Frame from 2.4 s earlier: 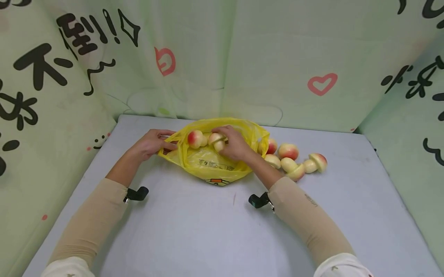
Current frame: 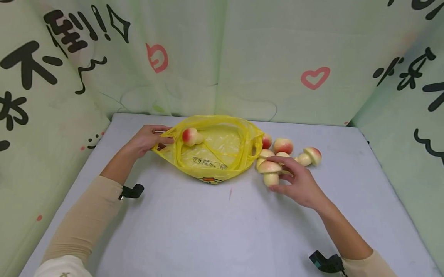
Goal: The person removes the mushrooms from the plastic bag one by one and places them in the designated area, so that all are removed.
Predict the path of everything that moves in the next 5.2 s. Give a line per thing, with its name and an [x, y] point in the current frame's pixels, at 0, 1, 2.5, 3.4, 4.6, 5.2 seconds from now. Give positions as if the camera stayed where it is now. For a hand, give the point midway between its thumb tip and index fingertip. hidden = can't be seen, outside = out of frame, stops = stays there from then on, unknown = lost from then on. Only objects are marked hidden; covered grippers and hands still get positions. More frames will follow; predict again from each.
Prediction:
toy mushroom with red-tipped cap: [270, 172] [257, 180] [260, 181] [260, 181] [260, 187] [260, 187]
right hand: [273, 173] [260, 180] [263, 179] [261, 173] [232, 149] [214, 144]

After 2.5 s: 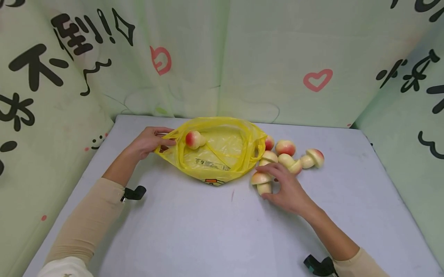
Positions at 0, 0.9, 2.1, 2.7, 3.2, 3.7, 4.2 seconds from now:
toy mushroom with red-tipped cap: [195, 139] [195, 139] [195, 139] [195, 139] [195, 139] [196, 152] [194, 152]
right hand: [265, 181] [264, 174] [235, 150] [216, 145] [210, 144] [208, 147] [208, 147]

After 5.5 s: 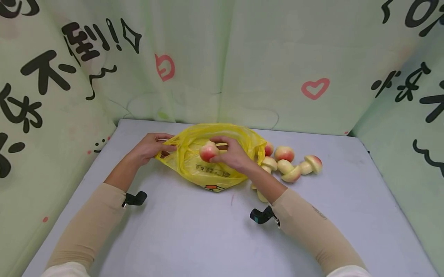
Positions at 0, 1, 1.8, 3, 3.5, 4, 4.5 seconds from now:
toy mushroom with red-tipped cap: [209, 152] [230, 155] [257, 162] [287, 180] [286, 188] [283, 190] [282, 190]
right hand: [216, 150] [236, 154] [263, 160] [293, 177] [290, 185] stops

